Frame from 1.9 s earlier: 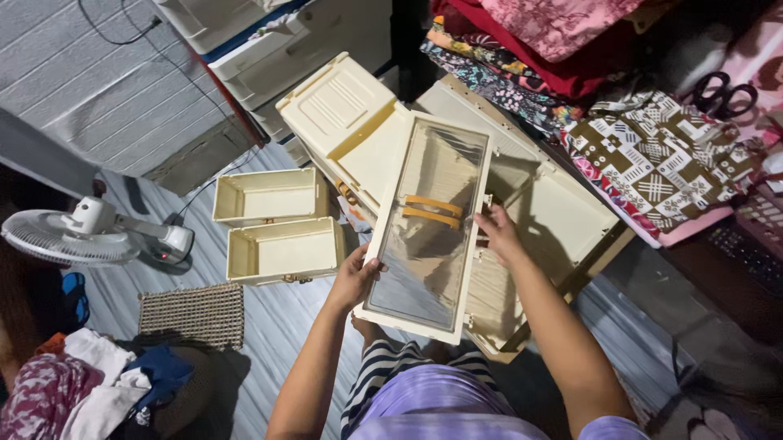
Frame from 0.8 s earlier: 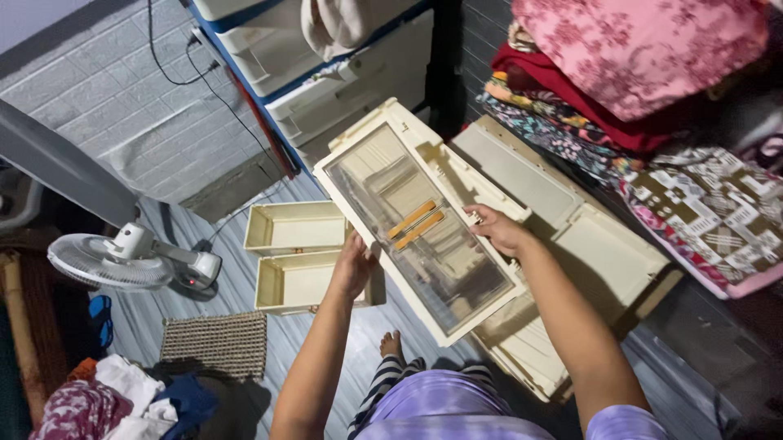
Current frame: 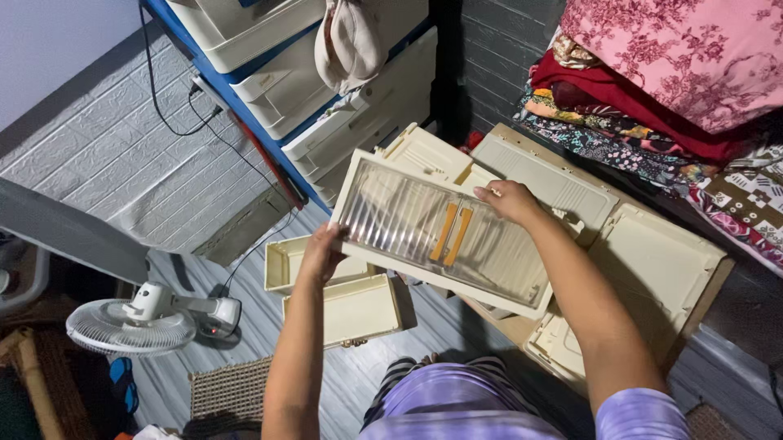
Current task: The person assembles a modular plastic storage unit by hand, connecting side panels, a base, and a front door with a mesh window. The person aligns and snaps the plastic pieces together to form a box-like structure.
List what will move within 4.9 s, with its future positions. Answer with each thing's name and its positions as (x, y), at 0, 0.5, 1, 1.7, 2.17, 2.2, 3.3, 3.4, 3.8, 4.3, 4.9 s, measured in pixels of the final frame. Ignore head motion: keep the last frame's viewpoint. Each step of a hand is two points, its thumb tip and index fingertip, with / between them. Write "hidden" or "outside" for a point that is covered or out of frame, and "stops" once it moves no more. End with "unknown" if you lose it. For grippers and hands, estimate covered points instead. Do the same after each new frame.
clear door panel with cream frame and orange handles: (448, 235) (432, 204) (429, 184) (479, 198) (499, 211) (501, 209) (458, 202) (457, 200) (456, 203) (459, 201) (461, 210)
cream hinged side panel: (422, 159) (422, 159) (422, 159) (422, 159) (413, 176) (414, 175) (379, 116) stops
left hand: (333, 224)/(343, 224) (343, 243)/(347, 235) (390, 263)/(383, 249) (388, 252)/(378, 236) (423, 222)/(419, 193) (422, 220)/(420, 193) (351, 189)/(336, 179) (370, 213)/(367, 205) (413, 234)/(402, 225) (410, 255)/(405, 219) (419, 265)/(438, 236)
right hand: (476, 193)/(486, 202) (467, 194)/(471, 192) (446, 206)/(453, 203) (510, 198)/(511, 196) (533, 197)/(528, 200) (535, 195)/(529, 200) (476, 165)/(477, 174) (474, 165)/(476, 173) (471, 169)/(473, 178) (473, 174)/(477, 178) (475, 183)/(480, 169)

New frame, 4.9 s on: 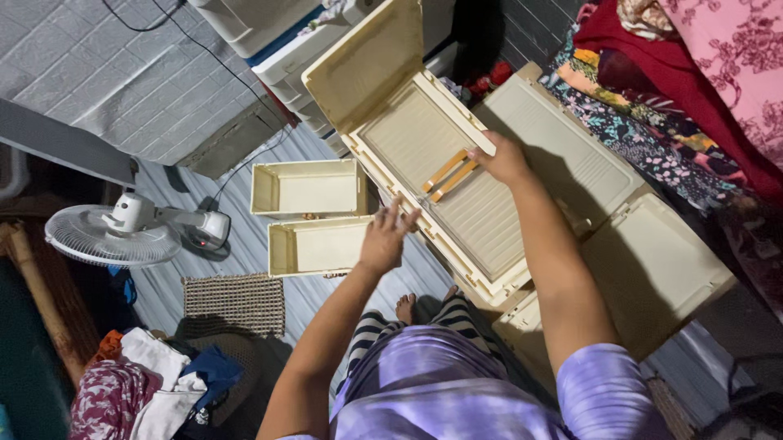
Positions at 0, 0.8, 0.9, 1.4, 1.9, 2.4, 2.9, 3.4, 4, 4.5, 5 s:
clear door panel with cream frame and orange handles: (450, 178) (452, 175) (453, 174) (453, 163) stops
cream ribbed square panel: (577, 323) (577, 323) (577, 323) (577, 323) (577, 323) (577, 323) (585, 309) (602, 309) (549, 269) (490, 228) (478, 199)
left hand: (394, 237)/(418, 210) (404, 236)/(427, 211) (403, 236)/(425, 209) (392, 210)/(400, 175) (428, 219)/(440, 187) (546, 303)/(563, 279) (546, 307)/(535, 285) (558, 313)/(549, 291) (477, 242)/(474, 222) (441, 225)/(446, 212) (441, 235)/(431, 217)
right hand: (470, 151)/(479, 133) (501, 177)/(509, 157) (509, 183)/(517, 165) (496, 185)/(503, 163) (481, 203)/(492, 185) (602, 269)/(615, 260) (610, 318)/(627, 307) (634, 301)/(650, 293) (585, 243)/(587, 221) (526, 192)/(538, 166) (551, 205)/(552, 192)

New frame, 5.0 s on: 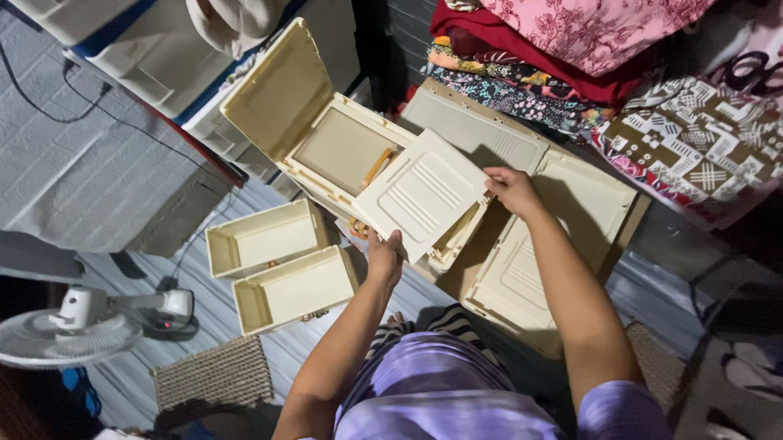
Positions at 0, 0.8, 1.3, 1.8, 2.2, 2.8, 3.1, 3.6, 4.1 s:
cream ribbed square panel: (422, 196) (440, 208) (442, 199) (450, 200) (463, 198) (476, 195) (478, 192) (439, 221) (439, 221)
left hand: (397, 234)/(384, 222) (422, 249)/(394, 233) (423, 243)/(391, 225) (437, 240)/(406, 213) (453, 239)/(429, 211) (520, 212)/(517, 176) (460, 203)/(455, 167) (319, 191)/(287, 172) (272, 154)/(230, 129)
right hand: (485, 182)/(483, 171) (492, 184)/(491, 168) (491, 182)/(490, 165) (491, 184)/(492, 168) (515, 172)/(512, 170) (536, 168)/(532, 166) (508, 177)/(506, 169) (472, 189)/(476, 163) (429, 179)/(436, 158)

